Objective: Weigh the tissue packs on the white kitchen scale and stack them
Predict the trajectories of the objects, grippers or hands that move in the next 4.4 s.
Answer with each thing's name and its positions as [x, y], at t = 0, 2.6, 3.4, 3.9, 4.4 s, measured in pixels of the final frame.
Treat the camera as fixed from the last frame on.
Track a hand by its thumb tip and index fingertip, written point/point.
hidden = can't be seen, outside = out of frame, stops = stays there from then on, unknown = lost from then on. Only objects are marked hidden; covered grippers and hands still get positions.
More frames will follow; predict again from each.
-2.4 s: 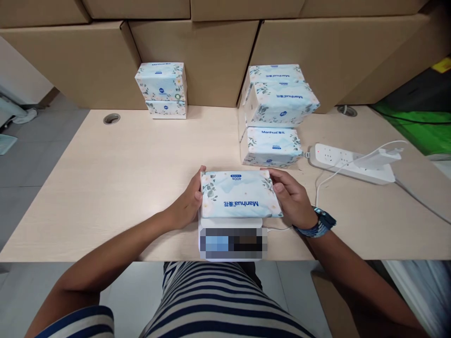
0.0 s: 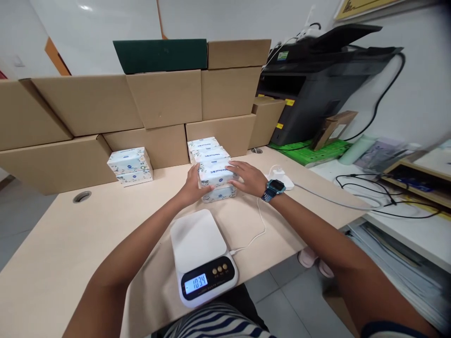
floral Manhua tissue pack: [129, 161] [192, 208] [201, 228] stops
left hand: [217, 188]/[199, 161] [171, 230]/[163, 200] [162, 251]/[173, 225] [168, 244]/[176, 225] [170, 245]/[178, 219]
right hand: [229, 180]/[223, 168] [239, 234]/[229, 210] [224, 218]/[218, 204] [225, 216]/[218, 206] [224, 221]/[217, 208]

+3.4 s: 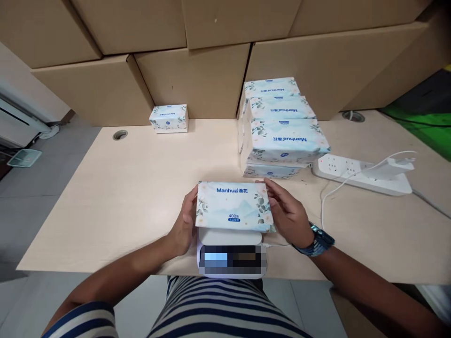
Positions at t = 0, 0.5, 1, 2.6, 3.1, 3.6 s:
floral Manhua tissue pack: [233, 207] [235, 208] [232, 208] [233, 209] [233, 219] [301, 194]
left hand: [182, 216]/[198, 188] [189, 210]/[202, 190] [192, 213]/[205, 184] [208, 258]/[194, 184] [220, 257]/[199, 197] [261, 217]/[282, 166]
right hand: [264, 200]/[261, 179] [266, 198]/[260, 182] [265, 204]/[258, 185] [288, 247]/[269, 178] [239, 254]/[263, 185] [291, 208]/[351, 161]

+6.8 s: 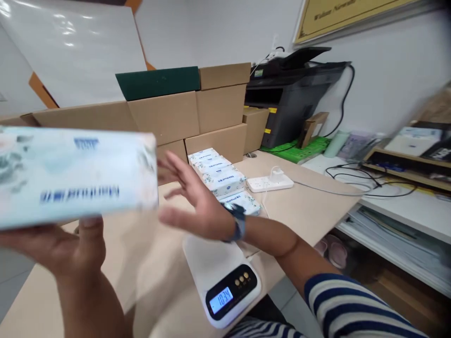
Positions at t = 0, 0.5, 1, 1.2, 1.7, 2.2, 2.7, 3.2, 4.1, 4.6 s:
floral Manhua tissue pack: [74, 177] [204, 254] [227, 271] [229, 262] [214, 255] [219, 249] [218, 253] [223, 251] [221, 256] [238, 198]
right hand: [143, 223]/[160, 152] [245, 272]/[231, 206] [255, 272]/[239, 248] [260, 260]/[262, 259] [234, 242]/[257, 259] [246, 243]/[256, 255] [260, 268]/[252, 234] [258, 249]/[258, 215] [253, 284]/[245, 243] [269, 209]/[255, 188]

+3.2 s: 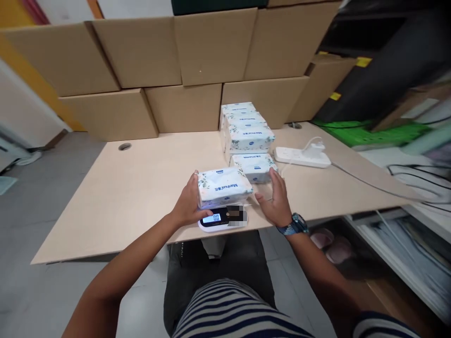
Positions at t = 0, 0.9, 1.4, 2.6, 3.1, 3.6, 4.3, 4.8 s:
floral Manhua tissue pack: [223, 186] [219, 188] [257, 150] [264, 153] stops
right hand: [254, 193]/[268, 169] [238, 203]/[244, 180] [280, 159]/[276, 143] [284, 213]/[274, 211] stops

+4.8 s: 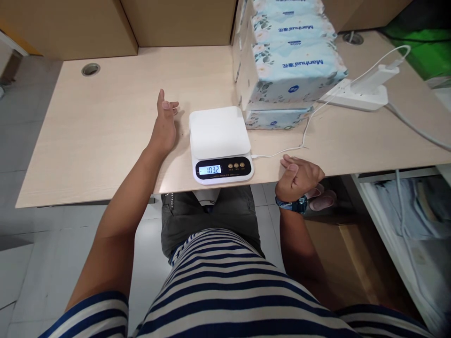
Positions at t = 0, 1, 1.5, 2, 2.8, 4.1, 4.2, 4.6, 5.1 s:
floral Manhua tissue pack: [296, 72] [296, 72] [218, 126] [219, 121] [223, 120] [223, 120] [223, 120] [223, 120] [197, 117]
left hand: [163, 103]/[165, 86] [257, 67]/[238, 63] [184, 153]/[183, 117] [172, 137]/[189, 125] [166, 146]/[185, 135] [171, 147]/[185, 136] [172, 148]/[186, 136] [172, 147]/[183, 133] [181, 154]/[166, 120]
right hand: [293, 166]/[279, 162] [371, 83]/[357, 73] [264, 154]/[249, 128] [246, 154]/[245, 131] [247, 158]/[258, 126] [250, 157]/[258, 131] [250, 157]/[257, 132] [257, 155]/[288, 124] [214, 148]/[239, 103]

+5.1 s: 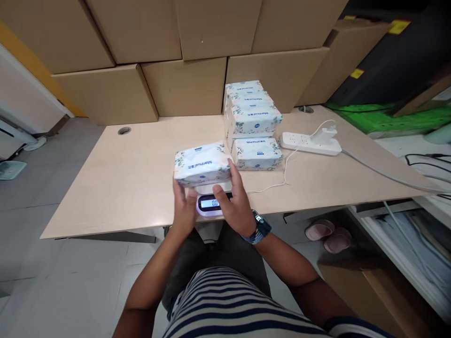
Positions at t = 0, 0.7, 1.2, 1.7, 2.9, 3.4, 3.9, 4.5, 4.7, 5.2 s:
floral Manhua tissue pack: [256, 153] [256, 153] [256, 153] [256, 153] [256, 153] [254, 149] [262, 148] [212, 166] [214, 165] [218, 164]
floral Manhua tissue pack: [202, 164] [164, 147] [168, 124] [167, 118] [161, 105] [168, 113] stops
left hand: [191, 189]/[181, 166] [163, 158]/[154, 142] [172, 128]/[163, 122] [169, 133]/[160, 121] [171, 110]/[163, 101] unknown
right hand: [215, 185]/[229, 156] [169, 153]/[165, 148] [171, 130]/[170, 123] [172, 128]/[168, 119] [164, 111]/[165, 86] [295, 140]/[284, 140] unknown

